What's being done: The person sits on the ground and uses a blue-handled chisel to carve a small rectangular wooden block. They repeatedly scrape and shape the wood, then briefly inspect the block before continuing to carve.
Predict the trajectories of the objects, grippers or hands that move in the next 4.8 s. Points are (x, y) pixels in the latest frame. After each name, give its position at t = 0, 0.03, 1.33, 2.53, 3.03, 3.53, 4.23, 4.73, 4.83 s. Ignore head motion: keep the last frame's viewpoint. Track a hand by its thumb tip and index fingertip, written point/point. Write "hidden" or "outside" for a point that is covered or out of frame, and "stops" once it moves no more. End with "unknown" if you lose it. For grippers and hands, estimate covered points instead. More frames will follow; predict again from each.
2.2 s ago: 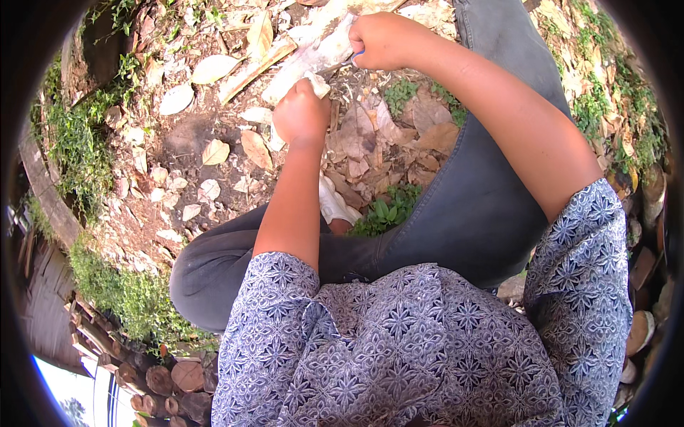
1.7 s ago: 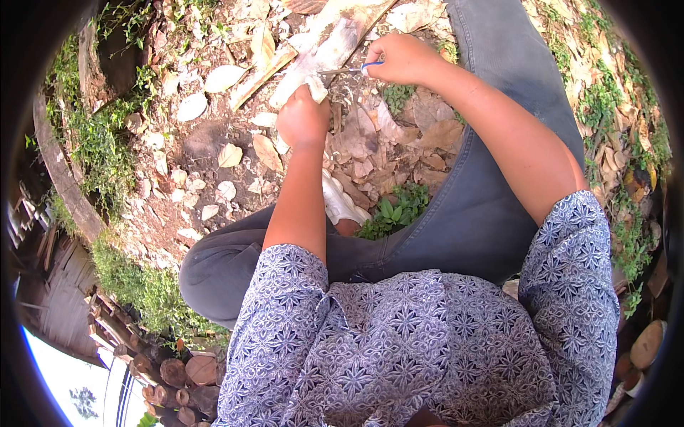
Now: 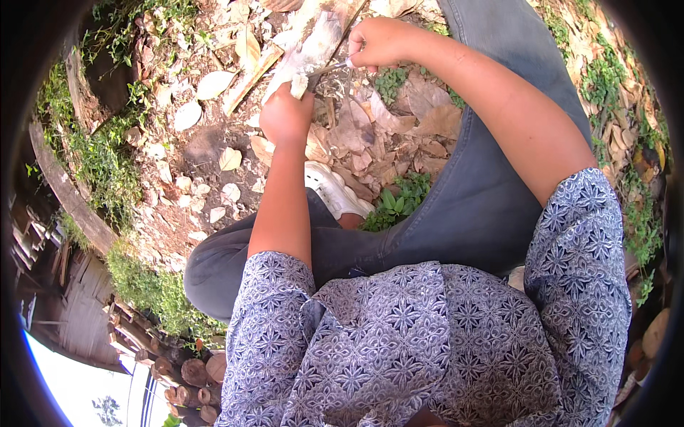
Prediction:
blue-handled chisel: (346, 64) (346, 62) (333, 67) (342, 57) (335, 63) (339, 74) (349, 60) (342, 63) (344, 68)
right hand: (355, 63)/(359, 61) (354, 62)/(358, 60) (348, 64)/(353, 61) (354, 57)/(360, 54) (350, 58)/(359, 54) (349, 82)/(354, 74) (358, 61)/(361, 52) (353, 65)/(356, 54) (353, 67)/(358, 58)

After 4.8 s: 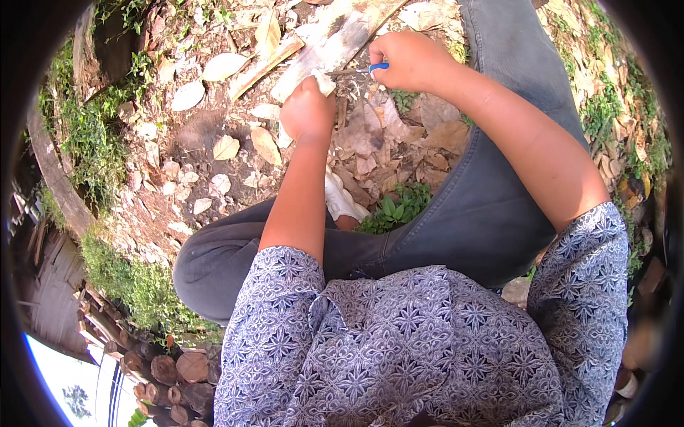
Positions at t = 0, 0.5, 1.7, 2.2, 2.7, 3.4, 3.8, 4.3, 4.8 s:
blue-handled chisel: (370, 69) (375, 57) (376, 67) (373, 84) (359, 79) (382, 86) (379, 81) (384, 71) (369, 86)
right hand: (380, 71)/(385, 63) (381, 66)/(388, 64) (386, 69)/(391, 68) (383, 91)/(383, 88) (369, 97)/(374, 93) (392, 98)/(390, 87) (389, 90)/(389, 79) (393, 79)/(394, 69) (372, 96)/(374, 87)

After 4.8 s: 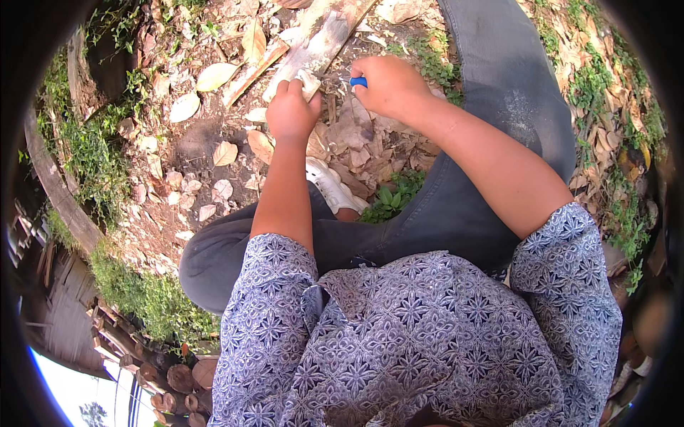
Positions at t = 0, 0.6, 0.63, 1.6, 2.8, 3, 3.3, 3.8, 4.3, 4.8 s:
blue-handled chisel: (352, 81) (366, 79) (365, 80) (363, 75) (346, 52) (347, 39) (345, 39) (347, 57) (355, 67) (349, 71)
small rectangular wooden frame block: (307, 85) (307, 86) (306, 87) (307, 87) (314, 93) (293, 88) (269, 81) (305, 92) (295, 88) (306, 90)
left hand: (316, 95)/(299, 90) (317, 94)/(299, 91) (317, 95)/(299, 91) (317, 96)/(299, 93) (329, 111)/(292, 73) (324, 102)/(269, 67) (296, 88)/(245, 64) (295, 105)/(290, 80) (293, 101)/(286, 82) (301, 108)/(297, 92)
right hand: (355, 90)/(357, 81) (375, 88)/(372, 76) (374, 89)/(371, 77) (370, 79)/(370, 71) (352, 60)/(354, 54) (352, 48)/(353, 39) (350, 48)/(351, 40) (356, 64)/(354, 61) (372, 74)/(361, 67) (355, 75)/(355, 69)

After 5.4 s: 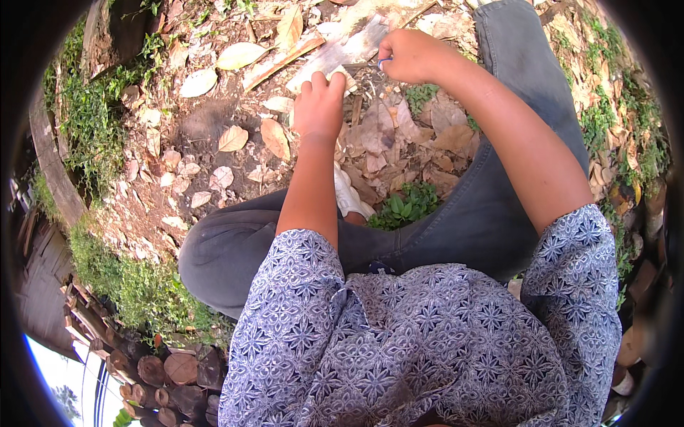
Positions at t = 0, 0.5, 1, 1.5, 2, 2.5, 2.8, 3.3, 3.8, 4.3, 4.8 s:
blue-handled chisel: (378, 62) (392, 72) (388, 62) (366, 77) (386, 61) (380, 62) (380, 68) (383, 63) (409, 58) (400, 38) (418, 14)
small rectangular wooden frame block: (342, 82) (340, 82) (341, 83) (344, 84) (342, 81) (342, 83) (342, 82) (339, 83) (307, 81) (314, 68) (359, 86)
left hand: (332, 95)/(335, 86) (329, 98)/(331, 82) (331, 95)/(334, 85) (335, 96)/(336, 88) (331, 97)/(332, 87) (332, 99)/(333, 86) (331, 97)/(333, 86) (329, 98)/(331, 87) (314, 72)/(302, 58) (327, 46)/(317, 44) (382, 61)/(355, 27)
right hand: (385, 70)/(387, 65) (401, 81)/(397, 72) (395, 68)/(398, 60) (381, 80)/(381, 72) (391, 68)/(396, 59) (383, 66)/(390, 59) (383, 73)/(390, 67) (387, 70)/(394, 61) (414, 59)/(414, 61) (397, 52)/(399, 47) (428, 31)/(402, 30)

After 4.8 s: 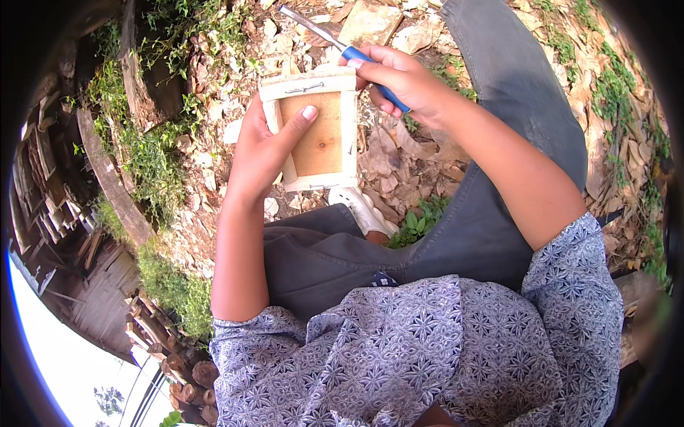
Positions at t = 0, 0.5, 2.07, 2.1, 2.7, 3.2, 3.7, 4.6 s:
blue-handled chisel: (346, 50) (336, 46) (343, 52) (342, 52) (356, 53) (354, 55) (347, 65) (356, 64)
small rectangular wooden frame block: (312, 130) (301, 136) (315, 101) (314, 99) (337, 94) (335, 96) (330, 101) (311, 98)
left hand: (315, 108)/(299, 84) (293, 112)/(265, 78) (262, 96)/(259, 74) (258, 96)/(253, 74) outside outside (223, 426)/outside (298, 100)/(284, 81)
right hand: (354, 64)/(344, 67) (337, 65)/(332, 61) (335, 86)/(347, 70) (336, 85)/(347, 69) (349, 87)/(358, 69) (346, 91)/(355, 72) (342, 97)/(349, 78) (352, 92)/(362, 72)

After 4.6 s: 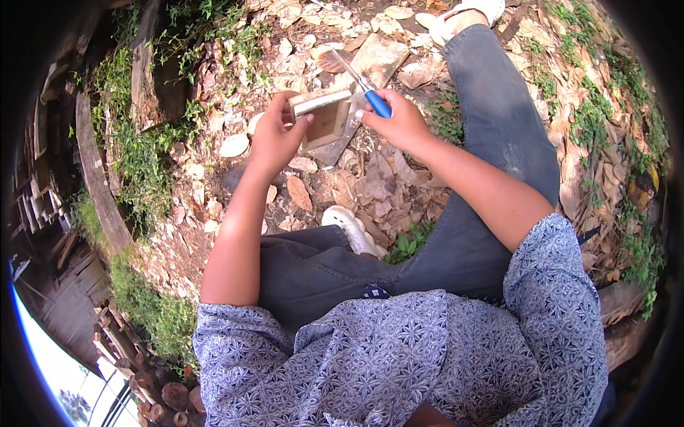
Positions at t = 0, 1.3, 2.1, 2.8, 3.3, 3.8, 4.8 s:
blue-handled chisel: (367, 91) (372, 96) (345, 111) (328, 99) (323, 80) stops
small rectangular wooden frame block: (323, 117) (330, 138) (195, 98) (210, 84) (215, 116) (184, 214) (292, 147)
left hand: (311, 117)/(299, 98) (325, 145)/(321, 128) (166, 91)/(151, 70) (179, 78)/(185, 72) (192, 107)/(196, 107) (159, 212)/(163, 208) (291, 146)/(280, 133)
right hand: (361, 116)/(370, 100) (372, 104)/(373, 88) (343, 115)/(342, 102) (325, 109)/(329, 92) (317, 85)/(324, 74) (307, 86)/(312, 79) (322, 83)/(315, 70)

